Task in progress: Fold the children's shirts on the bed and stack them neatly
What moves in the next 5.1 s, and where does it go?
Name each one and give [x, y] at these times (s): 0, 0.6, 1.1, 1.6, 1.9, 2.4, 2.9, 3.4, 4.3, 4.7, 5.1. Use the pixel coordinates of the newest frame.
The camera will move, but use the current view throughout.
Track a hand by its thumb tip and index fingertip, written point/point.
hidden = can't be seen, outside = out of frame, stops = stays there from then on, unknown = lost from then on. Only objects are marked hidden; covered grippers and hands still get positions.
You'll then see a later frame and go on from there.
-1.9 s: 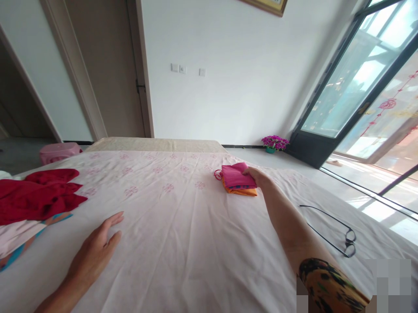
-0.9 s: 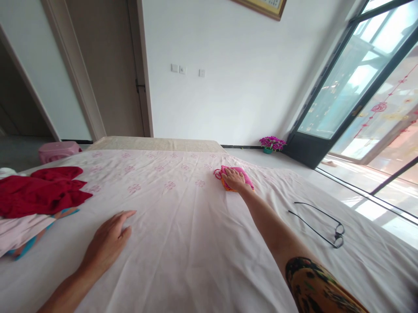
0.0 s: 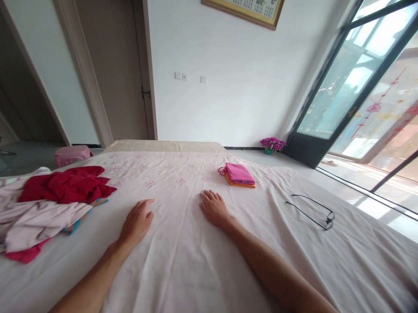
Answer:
red T-shirt with white lettering: [69, 185] [82, 184] [93, 184] [162, 203] [161, 203] [161, 203] [161, 203] [161, 203] [154, 203] [160, 196] [161, 203]
left hand: [148, 211]/[154, 200] [86, 181]/[65, 174] [86, 170]/[77, 176] [156, 199]/[158, 195] [145, 205]/[143, 196] [145, 205]/[143, 196] [145, 205]/[143, 196] [142, 205]/[143, 195] [135, 207]/[129, 205] [126, 197]/[126, 198] [131, 195]/[129, 195]
right hand: [201, 204]/[200, 195] [202, 202]/[201, 195] [202, 202]/[200, 194] [202, 202]/[200, 195] [203, 202]/[201, 195] [203, 202]/[201, 195] [203, 202]/[201, 195] [203, 202]/[201, 195] [168, 196]/[168, 193] [172, 177]/[171, 180] [195, 184]/[192, 183]

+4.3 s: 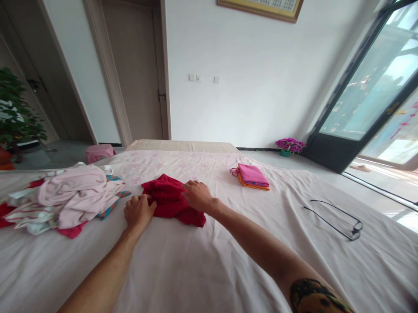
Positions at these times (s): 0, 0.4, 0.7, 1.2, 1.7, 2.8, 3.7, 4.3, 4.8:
red T-shirt with white lettering: [170, 198] [176, 192] [176, 199] [167, 195] [169, 202] [159, 177] [178, 229] [182, 220] [170, 184]
left hand: [154, 201]/[149, 199] [147, 191]/[146, 193] [150, 190]/[148, 190] [139, 181]/[140, 178] [141, 189]/[139, 181] [119, 160]/[120, 155] [143, 196]/[147, 192] [159, 238]/[165, 235] [128, 157]/[122, 158]
right hand: [183, 193]/[183, 190] [187, 175]/[185, 178] [208, 183]/[205, 182] [198, 182]/[195, 180] [180, 204]/[181, 207] [195, 164]/[192, 160] [230, 194]/[228, 190] [235, 197]/[233, 192] [237, 162]/[237, 156]

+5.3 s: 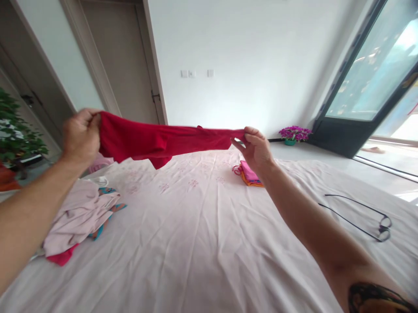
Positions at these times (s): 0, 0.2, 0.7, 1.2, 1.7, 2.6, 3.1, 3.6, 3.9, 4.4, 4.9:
red T-shirt with white lettering: [160, 142] [177, 184] [184, 204] [182, 210] [185, 209] [184, 206] [181, 209] [183, 207] [181, 212] stops
left hand: [100, 117]/[104, 120] [140, 187]/[143, 187] [133, 232]/[139, 234] [159, 203]/[157, 195] [160, 207]/[158, 196] [134, 213]/[139, 213] [134, 257]/[136, 250] [146, 240]/[142, 218] [138, 259]/[141, 241] unknown
right hand: [245, 137]/[246, 131] [244, 181]/[241, 177] [252, 220]/[241, 217] [203, 192]/[199, 187] [209, 170]/[210, 164] [223, 195]/[223, 185] [230, 205]/[228, 194] stops

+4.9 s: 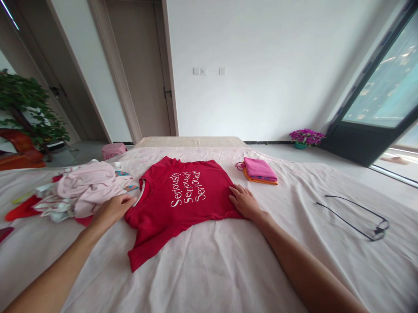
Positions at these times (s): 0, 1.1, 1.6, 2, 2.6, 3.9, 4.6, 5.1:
red T-shirt with white lettering: [184, 196] [184, 195] [184, 195] [184, 195] [184, 195] [180, 195] [183, 182] [184, 180]
left hand: [134, 200]/[132, 202] [158, 197]/[155, 187] [159, 205]/[160, 194] [155, 208]/[157, 197] [155, 208]/[158, 198] [135, 250]/[143, 245] [152, 165]/[152, 160] [140, 203]/[150, 199]
right hand: [231, 196]/[229, 187] [231, 196]/[229, 187] [231, 196]/[229, 187] [231, 195]/[229, 187] [232, 196]/[229, 188] [235, 221]/[226, 212] [226, 173]/[222, 172] [229, 190]/[219, 190]

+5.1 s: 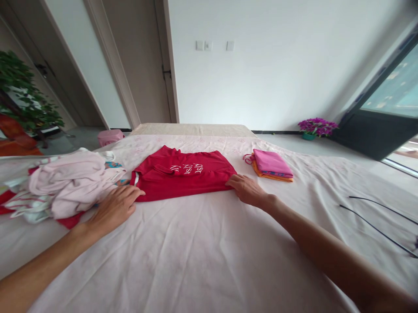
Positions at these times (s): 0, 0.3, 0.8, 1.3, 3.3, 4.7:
red T-shirt with white lettering: [184, 176] [184, 178] [183, 196] [183, 196] [177, 198] [176, 199]
left hand: [132, 202]/[144, 197] [125, 205]/[135, 203] [152, 206]/[155, 209] [159, 207]/[162, 192] [143, 196]/[141, 189] [137, 211]/[151, 202]
right hand: [238, 189]/[226, 187] [247, 193]/[238, 195] [216, 205]/[206, 208] [188, 195]/[189, 180] [204, 184]/[201, 184] [187, 200]/[173, 200]

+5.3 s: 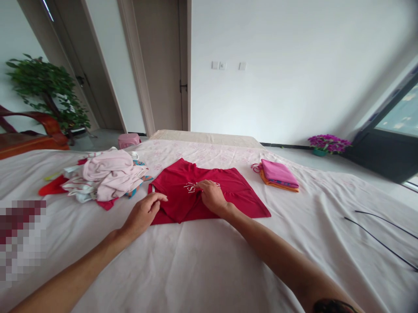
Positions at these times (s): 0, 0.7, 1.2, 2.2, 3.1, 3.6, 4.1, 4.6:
red T-shirt with white lettering: [195, 193] [200, 193] [200, 193] [200, 193] [199, 195] [200, 199] stops
left hand: [158, 202]/[167, 200] [160, 221]/[164, 202] [194, 199]/[196, 190] [201, 213]/[205, 196] unknown
right hand: [204, 191]/[193, 188] [207, 207]/[203, 192] [223, 202]/[220, 188] [238, 193]/[238, 183] [228, 171]/[222, 168] [243, 186]/[235, 185] [245, 194]/[234, 193] [246, 191]/[238, 190]

